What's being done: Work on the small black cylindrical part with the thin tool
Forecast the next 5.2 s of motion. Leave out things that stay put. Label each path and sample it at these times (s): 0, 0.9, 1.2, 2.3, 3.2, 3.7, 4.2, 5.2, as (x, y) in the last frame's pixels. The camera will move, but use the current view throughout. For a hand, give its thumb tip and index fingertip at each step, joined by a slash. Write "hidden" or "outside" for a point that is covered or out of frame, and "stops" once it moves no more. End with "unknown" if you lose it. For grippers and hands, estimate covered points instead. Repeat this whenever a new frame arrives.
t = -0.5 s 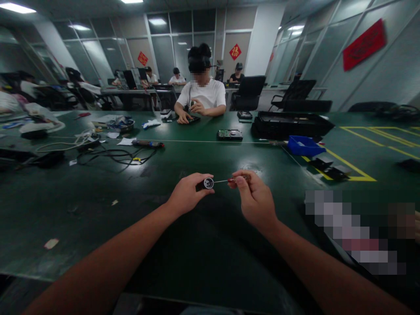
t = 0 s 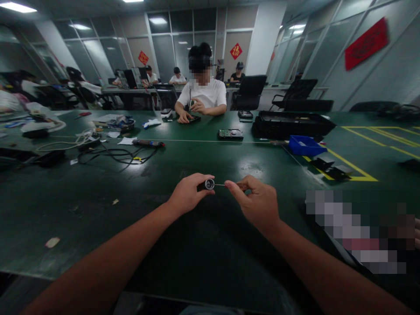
right hand: (228, 182)/(236, 192) (248, 166)/(241, 172) (243, 170)/(238, 173) (245, 167)/(238, 172) (229, 180)/(234, 186) (233, 181)/(229, 177) (247, 169)/(241, 172) (228, 181)/(239, 194)

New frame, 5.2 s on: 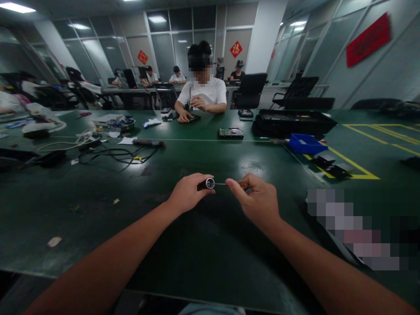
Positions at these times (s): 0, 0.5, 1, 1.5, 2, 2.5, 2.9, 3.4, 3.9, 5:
thin screwdriver with red and brown handle: (233, 184) (229, 184) (238, 176) (243, 170) (238, 176) (234, 181) (231, 185) (229, 189) (235, 186) (232, 180)
small round insert: (210, 184) (210, 185) (215, 185) (227, 181) (227, 181) (224, 182) (222, 184) (216, 188) (215, 189) (210, 183)
left hand: (214, 191)/(214, 180) (214, 191)/(216, 182) (212, 187)/(214, 176) (213, 189)/(213, 179) (214, 190)/(215, 180) (214, 190)/(215, 181) (215, 191)/(215, 181) (219, 196)/(222, 187) (217, 195)/(221, 185) (214, 190)/(215, 177)
right hand: (228, 180)/(239, 193) (231, 185)/(226, 187) (247, 165)/(242, 171) (250, 164)/(247, 167) (231, 182)/(226, 181) (227, 191)/(228, 190) (228, 186)/(219, 185) (220, 188)/(216, 184) (223, 184)/(225, 176) (232, 181)/(230, 176)

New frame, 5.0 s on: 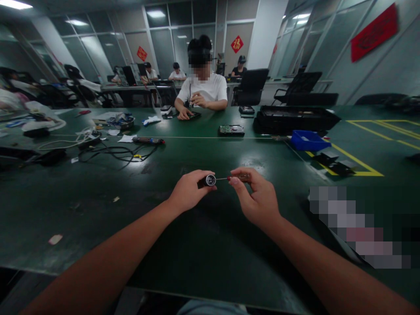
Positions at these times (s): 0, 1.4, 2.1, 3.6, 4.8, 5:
small round insert: (211, 180) (211, 181) (211, 181) (209, 181) (216, 192) (216, 192)
right hand: (233, 178)/(231, 173) (249, 163)/(244, 167) (236, 171)/(235, 174) (245, 166)/(240, 168) (228, 180)/(226, 183) (219, 186)/(222, 190)

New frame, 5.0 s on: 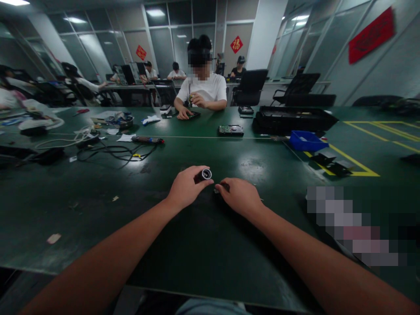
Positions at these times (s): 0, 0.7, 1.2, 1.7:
black cylindrical part with silver rim: (203, 175) (209, 182) (210, 187) (207, 180)
thin screwdriver with red and brown handle: hidden (231, 185) (232, 185) (238, 174)
small round insert: (216, 191) (216, 184) (215, 187) (211, 180)
left hand: (211, 180)/(210, 169) (215, 189)/(217, 178) (219, 194)/(223, 182) (215, 188)/(217, 176)
right hand: (218, 185)/(221, 189) (222, 184)/(217, 183) (219, 184)/(221, 180) (234, 175)/(226, 168)

